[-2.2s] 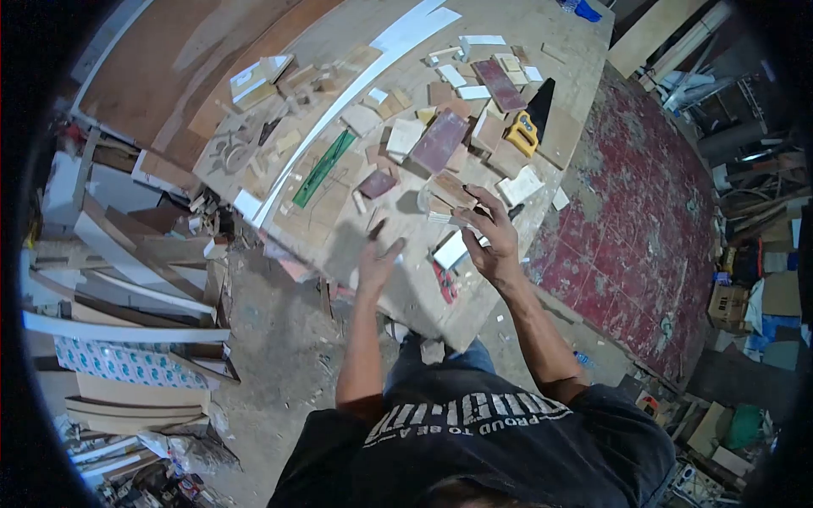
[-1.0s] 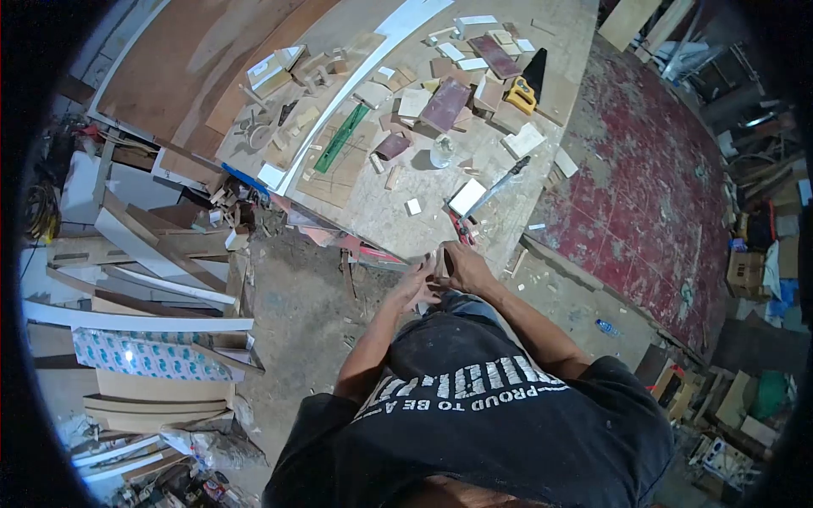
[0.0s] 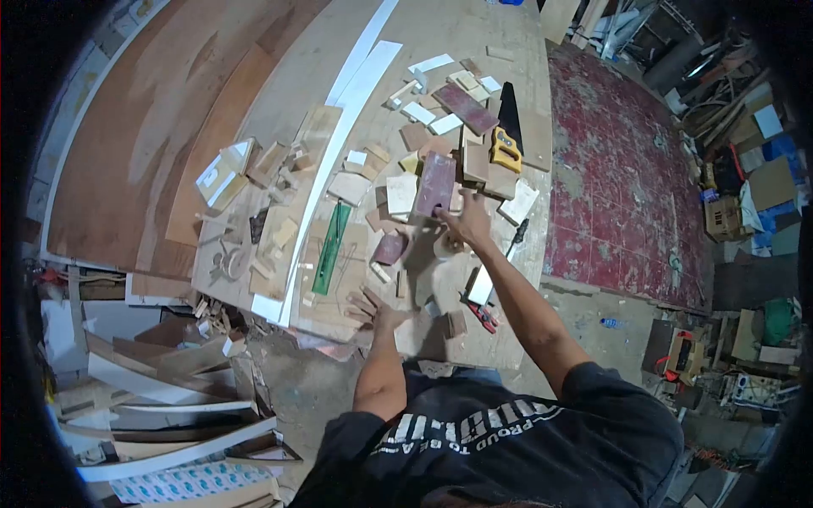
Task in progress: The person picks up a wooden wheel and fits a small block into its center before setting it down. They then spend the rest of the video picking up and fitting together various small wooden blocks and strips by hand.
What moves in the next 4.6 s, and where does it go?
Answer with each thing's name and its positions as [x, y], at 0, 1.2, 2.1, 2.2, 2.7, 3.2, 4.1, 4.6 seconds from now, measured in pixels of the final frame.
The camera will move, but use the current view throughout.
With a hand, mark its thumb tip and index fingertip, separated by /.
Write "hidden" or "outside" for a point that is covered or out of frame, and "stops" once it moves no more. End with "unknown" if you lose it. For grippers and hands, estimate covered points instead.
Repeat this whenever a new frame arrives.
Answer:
long wooden strip: hidden hidden hidden hidden [498, 199] [543, 312] [554, 319] [516, 328]
white angled board: [401, 194] [401, 194] [401, 194] [401, 194] [401, 194] [408, 188] [389, 160] [389, 160]
left hand: [413, 312]/[360, 287] [413, 317]/[362, 295] [417, 312]/[357, 290] [417, 312]/[357, 290] [416, 311]/[357, 288] [408, 206]/[389, 183] [379, 173]/[390, 168] [330, 207]/[362, 202]
right hand: [439, 212]/[462, 191] [453, 146]/[450, 125] [444, 203]/[464, 191] [443, 206]/[462, 192] [523, 223]/[513, 229] [564, 338]/[552, 345] [574, 345]/[564, 350] [538, 356]/[525, 359]

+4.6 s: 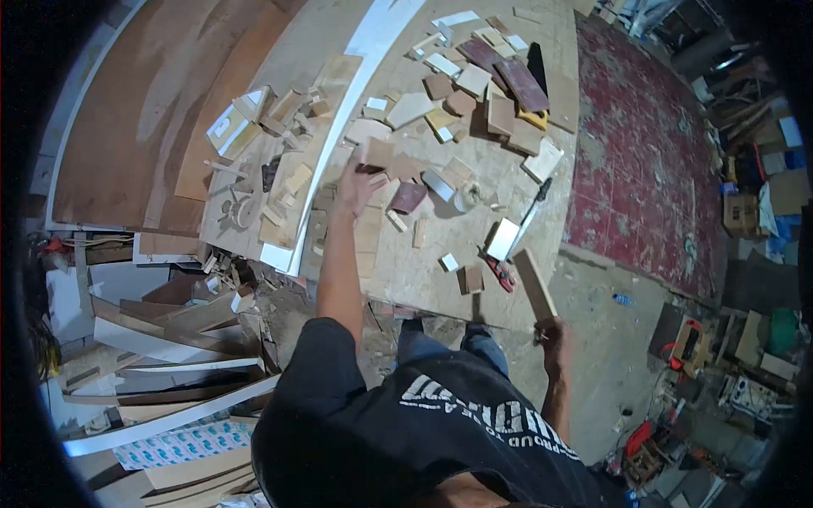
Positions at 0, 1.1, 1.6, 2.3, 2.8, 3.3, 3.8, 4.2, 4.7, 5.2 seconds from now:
brown wooden block: [471, 278] [471, 278] [471, 278] [471, 278] [471, 278] [471, 278] [474, 277] [473, 273] [459, 281] [432, 274]
long wooden strip: [535, 287] [488, 294] [492, 287] [480, 277] [427, 262] [449, 260] stops
pale rectangular wood block: [377, 154] [405, 265] stops
white-faced oblong block: [438, 185] [392, 140] [377, 135] stops
tiny wooden block: hidden hidden hidden [426, 170] [407, 261] [454, 279] [487, 292] hidden hidden hidden
left hand: [347, 148]/[381, 145] [386, 147]/[380, 136] [461, 143]/[457, 134] [424, 178]/[429, 168] [413, 272]/[407, 260] [440, 305]/[432, 291] [480, 295]/[472, 266] [486, 292]/[475, 257] [479, 303]/[463, 262] [450, 288]/[430, 252]
right hand: [556, 319]/[542, 321] [499, 324]/[500, 308] [507, 326]/[508, 310] [490, 304]/[490, 286] [428, 283]/[431, 274] [490, 301]/[490, 297] [490, 295]/[491, 289] [497, 288]/[493, 279] [484, 285]/[472, 275] [496, 273]/[473, 270]

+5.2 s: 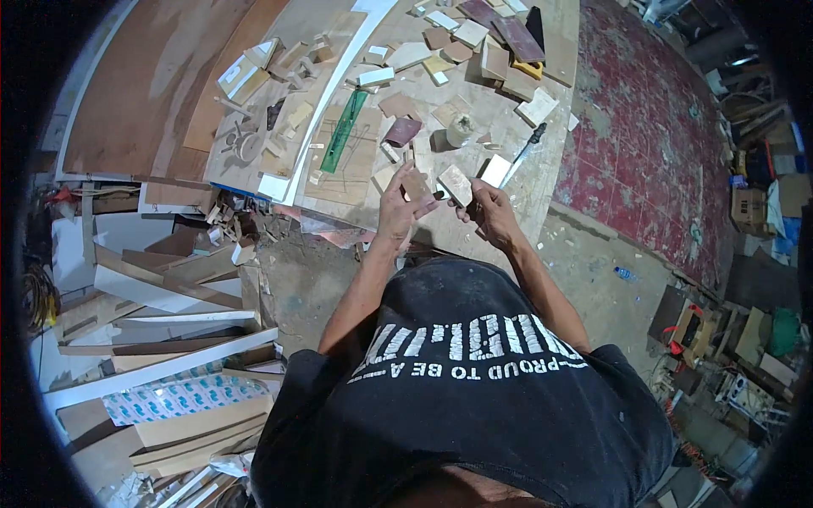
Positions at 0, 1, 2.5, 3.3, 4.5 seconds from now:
brown wooden block: [417, 188] [430, 202] [442, 224] [444, 210] [449, 198]
light plywood block: [456, 185] [442, 196] [457, 204] [466, 200] [459, 188]
left hand: [431, 195]/[414, 164] [428, 194]/[427, 176] [438, 198]/[456, 206] [455, 215]/[456, 205] [442, 191]/[447, 188]
right hand: [478, 183]/[456, 182] [449, 212]/[450, 189] [462, 204]/[464, 188] [459, 196]/[463, 198] [465, 210]/[463, 182]

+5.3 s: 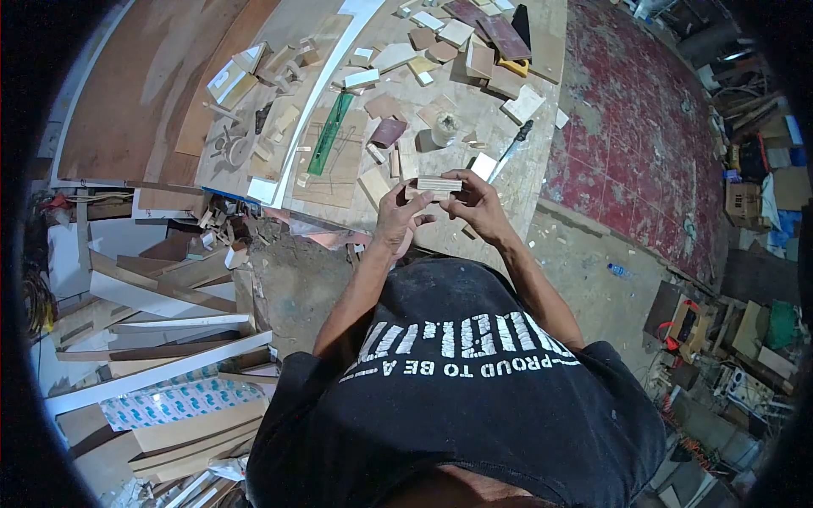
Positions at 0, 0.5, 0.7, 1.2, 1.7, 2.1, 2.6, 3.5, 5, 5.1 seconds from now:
brown wooden block: [429, 194] [433, 193] [437, 193] [438, 191] [434, 191] [436, 191] [429, 189] [389, 195] [399, 199] [399, 198]
light plywood block: [440, 184] [443, 182] [447, 182] [446, 181] [441, 180] [446, 181] [439, 179] [395, 183] [411, 189] [411, 189]
left hand: [429, 193]/[426, 180] [432, 191]/[428, 178] [437, 192]/[432, 176] [438, 188]/[431, 176] [432, 188]/[427, 175] [437, 188]/[431, 177] [429, 185]/[427, 175] [395, 191]/[391, 182] [410, 198]/[395, 182] [409, 198]/[394, 183]
right hand: [443, 204]/[443, 180] [447, 203]/[447, 178] [450, 204]/[450, 175] [448, 202]/[449, 176] [444, 202]/[444, 175] [448, 201]/[449, 177] [443, 201]/[443, 175] [415, 188]/[402, 178] [429, 201]/[418, 185] [428, 200]/[418, 186]

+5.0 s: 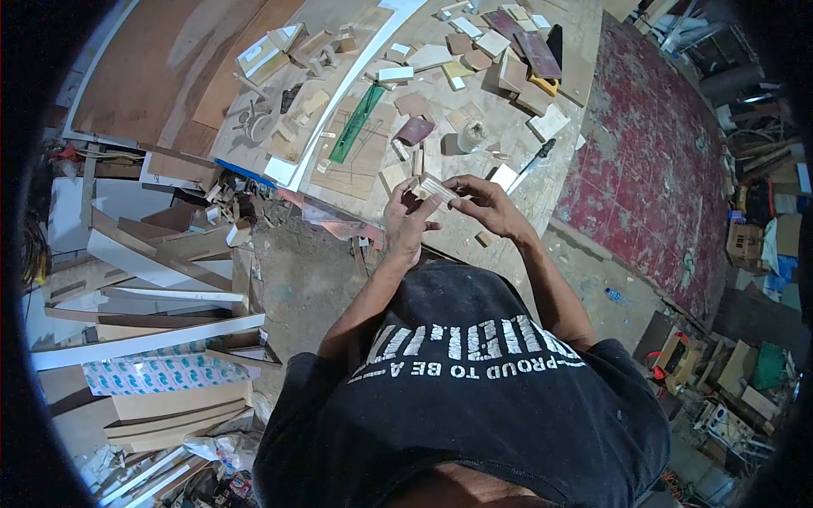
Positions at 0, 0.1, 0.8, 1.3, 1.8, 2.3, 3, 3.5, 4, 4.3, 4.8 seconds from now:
light plywood block: [440, 189] [439, 189] [437, 194] [438, 186] [440, 183] [445, 182] [455, 187] [458, 185] [449, 184] [450, 186] [446, 198]
left hand: [439, 197]/[424, 180] [439, 197]/[423, 181] [445, 203]/[431, 189] [438, 193]/[428, 183] [438, 192]/[427, 181] [439, 193]/[427, 177] [446, 201]/[432, 178] [442, 195]/[433, 178] [433, 189]/[421, 179] [438, 199]/[426, 178] [444, 215]/[434, 193]

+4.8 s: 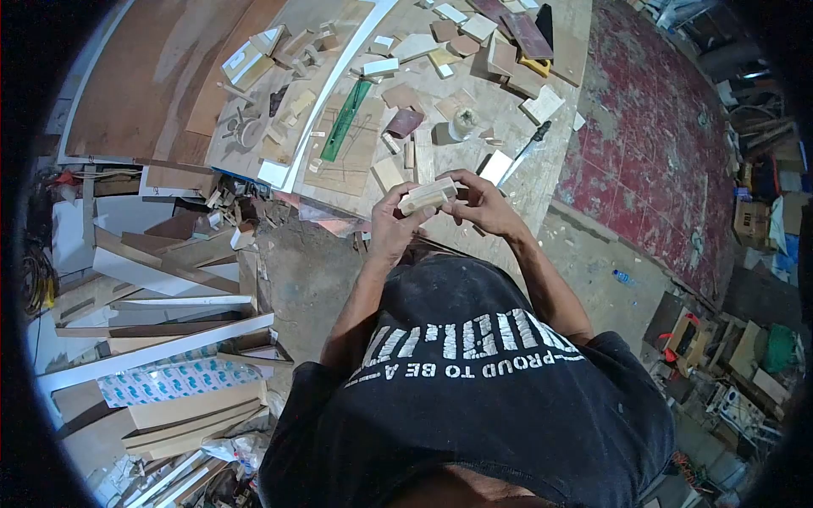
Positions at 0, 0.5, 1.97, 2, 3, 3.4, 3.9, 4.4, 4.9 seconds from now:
brown wooden block: [419, 203] [372, 217] [363, 195] [365, 198] [388, 210] [388, 199] [391, 191] [400, 178] [415, 163]
light plywood block: [433, 192] [378, 210] [368, 185] [369, 188] hidden hidden hidden hidden hidden
tiny wooden block: [480, 229] [480, 229] [462, 201] [461, 199] [450, 173] [395, 191] [398, 181] [413, 166] [429, 157]
left hand: [432, 209]/[421, 187] [378, 214]/[369, 204] [373, 200]/[358, 186] [374, 204]/[360, 190] [396, 215]/[387, 203] [405, 211]/[389, 187] [407, 199]/[394, 176] [408, 183]/[400, 161] [424, 171]/[418, 150]
right hand: [446, 210]/[439, 183] [532, 194]/[535, 190] [463, 213]/[463, 194] [462, 211]/[462, 192] [442, 186]/[444, 161] [401, 210]/[397, 181] [407, 198]/[400, 174] [420, 182]/[419, 163] [435, 173]/[433, 153]

